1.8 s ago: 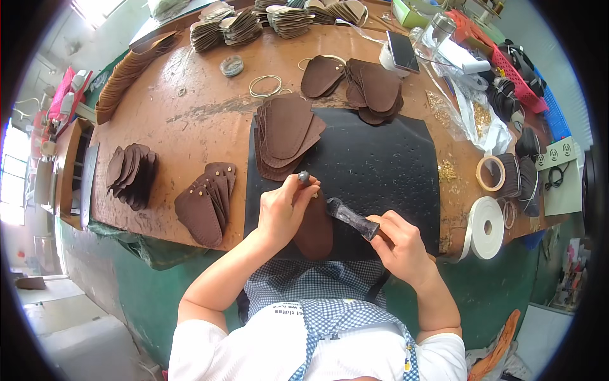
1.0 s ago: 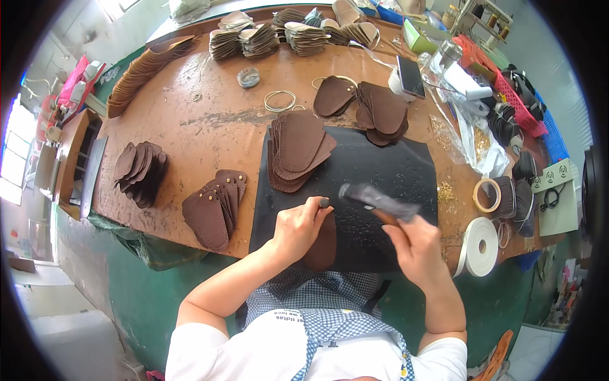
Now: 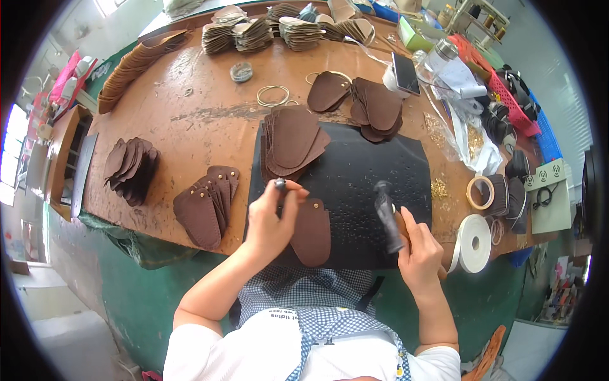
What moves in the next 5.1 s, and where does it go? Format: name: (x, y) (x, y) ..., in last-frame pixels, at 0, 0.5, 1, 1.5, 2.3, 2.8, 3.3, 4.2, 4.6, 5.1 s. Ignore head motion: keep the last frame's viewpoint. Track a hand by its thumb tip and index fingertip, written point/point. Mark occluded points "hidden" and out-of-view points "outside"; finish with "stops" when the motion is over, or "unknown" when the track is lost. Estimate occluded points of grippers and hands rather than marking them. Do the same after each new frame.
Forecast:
metal rivet setter punch: (280, 187) (294, 218) (299, 232) (304, 246) (287, 205) (279, 168) (270, 123) (290, 224) (300, 232) (306, 240)
brown leather piece: (311, 232) (310, 250) (195, 223) stops
brown leather piece: (294, 135) (294, 135) (294, 135) (294, 135) (294, 135) (294, 140) (302, 149) (317, 258) (318, 256) (322, 259)
left hand: (295, 194)/(297, 190) (294, 231)/(289, 224) (167, 203)/(160, 193) (310, 249)/(311, 234) (285, 193)/(286, 185) (304, 129)/(289, 111) (289, 143)/(281, 133) (318, 236)/(321, 229) (323, 241)/(326, 231) (327, 241)/(331, 234)
right hand: (398, 233)/(404, 208) (404, 226)/(403, 218) (446, 222)/(447, 217) (407, 250)/(417, 233) (440, 192)/(441, 192) (445, 196)/(446, 191) (405, 197)/(401, 198) (331, 239)/(330, 232) (333, 236)/(340, 228) (335, 243)/(341, 236)

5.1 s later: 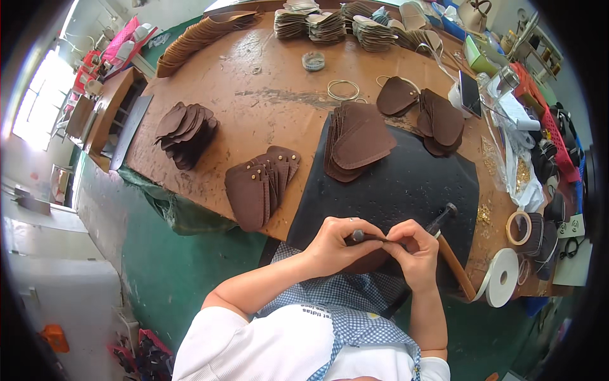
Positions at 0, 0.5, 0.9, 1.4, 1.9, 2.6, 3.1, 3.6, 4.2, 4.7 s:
metal rivet setter punch: (356, 236) (358, 232) (352, 219) (348, 217) stops
left hand: (376, 242)/(381, 236) (375, 242)/(378, 235) (373, 237)/(372, 233) (370, 233)/(368, 232) (371, 232)/(367, 234) (370, 232)/(366, 233) (371, 232)/(367, 232) (369, 231)/(365, 232) (368, 229)/(365, 230) (367, 234)/(364, 231)
right hand: (382, 246)/(390, 239) (386, 246)/(391, 241) (381, 238)/(386, 229) (379, 240)/(385, 222) (373, 245)/(382, 222) (375, 242)/(386, 217) (379, 239)/(384, 232) (381, 238)/(387, 224) stops

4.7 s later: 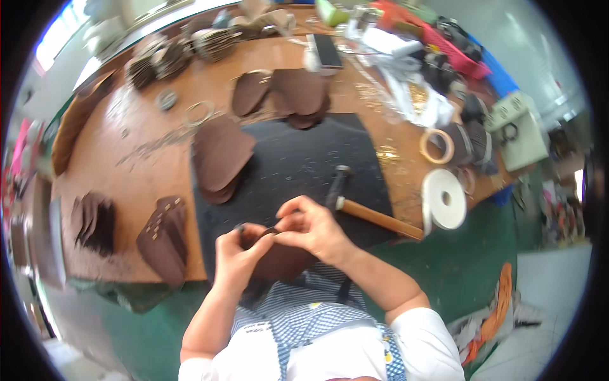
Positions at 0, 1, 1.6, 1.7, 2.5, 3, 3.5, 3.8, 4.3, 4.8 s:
brown leather piece: (282, 259) (234, 219) (237, 218) (238, 217) (245, 217) (235, 222) stops
left hand: (271, 237)/(267, 236) (242, 258)/(254, 243) (245, 256)/(256, 242) (246, 254)/(256, 242) (247, 259)/(262, 240) (240, 266)/(254, 245) (252, 267)/(262, 240) (254, 268)/(263, 241) (256, 265)/(260, 244) (256, 264)/(259, 246)
right hand: (278, 239)/(281, 215) (372, 112)/(374, 112) (370, 104)/(368, 102) (375, 110)/(374, 109) (409, 135)/(407, 135) (395, 139)/(399, 139) (386, 137)/(386, 132) (275, 229)/(271, 229) (271, 237)/(267, 234) (269, 239)/(270, 231)

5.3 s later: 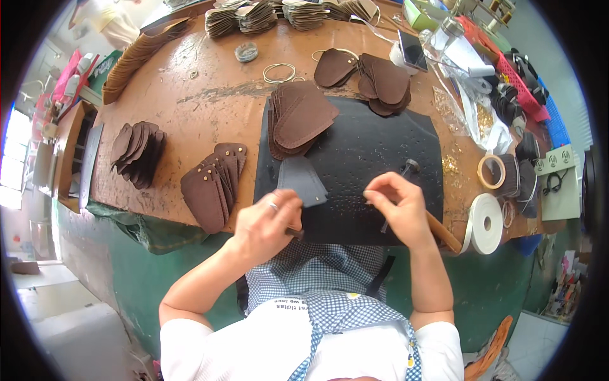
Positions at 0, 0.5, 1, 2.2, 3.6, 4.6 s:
hammer with wooden handle: (426, 215) (426, 215) (414, 198) (356, 208) (359, 212) (404, 181)
metal rivet setter punch: (294, 232) (280, 192) (260, 175) (292, 195) (283, 179) (305, 185)
brown leather piece: (302, 182) (304, 220) (302, 216) (308, 222) stops
left hand: (291, 215)/(299, 205) (289, 199)/(284, 199) (267, 177)/(272, 176) (301, 194)/(301, 188) (299, 184)/(294, 176) (308, 191)/(302, 182)
right hand: (366, 194)/(369, 191) (408, 202)/(411, 201) (418, 208)/(423, 201) (355, 216)/(358, 210) (357, 221)/(356, 212) (396, 195)/(384, 170)

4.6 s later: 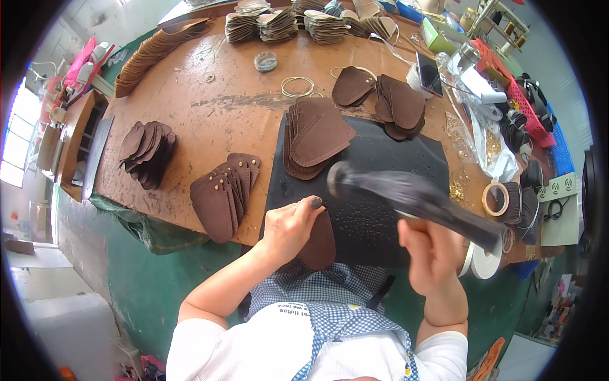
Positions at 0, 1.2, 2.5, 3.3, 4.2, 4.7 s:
hammer with wooden handle: (415, 210) (403, 213) (401, 215) (410, 221) stops
metal rivet setter punch: (316, 203) (288, 197) (264, 127) hidden (320, 190) (321, 203)
brown leather piece: (322, 134) (322, 134) (322, 134) (322, 142) (334, 224) (329, 238)
left hand: (318, 210)/(314, 200) (290, 207)/(288, 199) (268, 133)/(261, 127) (323, 131)/(311, 124) (330, 200)/(331, 197) (333, 216)/(334, 209)
right hand: (407, 225)/(399, 201) (407, 221)/(414, 205) (400, 220)/(405, 204) (455, 202)/(456, 201) (411, 200)/(409, 189) (349, 222)/(349, 213)

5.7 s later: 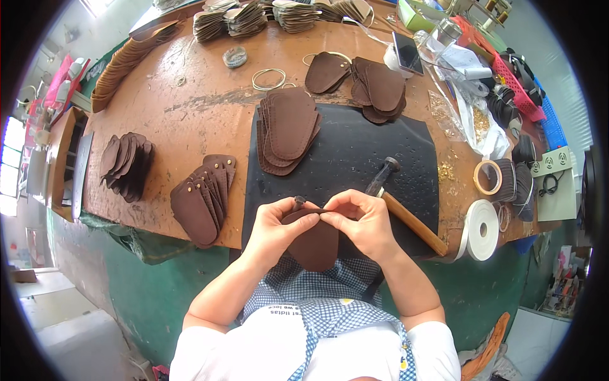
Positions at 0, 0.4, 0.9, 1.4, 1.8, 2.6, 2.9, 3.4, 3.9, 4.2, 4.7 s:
metal rivet setter punch: (299, 202) (299, 201) (306, 203) (298, 214) (293, 203) (299, 207) (304, 211) (304, 244) (297, 244) (288, 211) (290, 208)
brown leather piece: (315, 242) (315, 242) (314, 241) (322, 243) (316, 241) (316, 241) (315, 244) (320, 251) (322, 254) (313, 245) (312, 247)
left hand: (316, 217)/(315, 209) (317, 216)/(315, 209) (319, 217)/(318, 211) (315, 221)/(317, 213) (313, 216)/(311, 209) (313, 216)/(314, 211) (315, 222)/(315, 215) (315, 238)/(317, 230) (320, 248)/(317, 239) (311, 225)/(307, 220) (310, 221)/(308, 216)
right hand: (325, 218)/(325, 210) (327, 220)/(326, 206) (330, 216)/(331, 212) (325, 216)/(328, 215) (324, 215)/(324, 212) (325, 218)/(329, 214) (329, 218)/(329, 211) (332, 242)/(335, 237) (328, 247)/(341, 233) (321, 228)/(327, 196) (322, 224)/(328, 193)

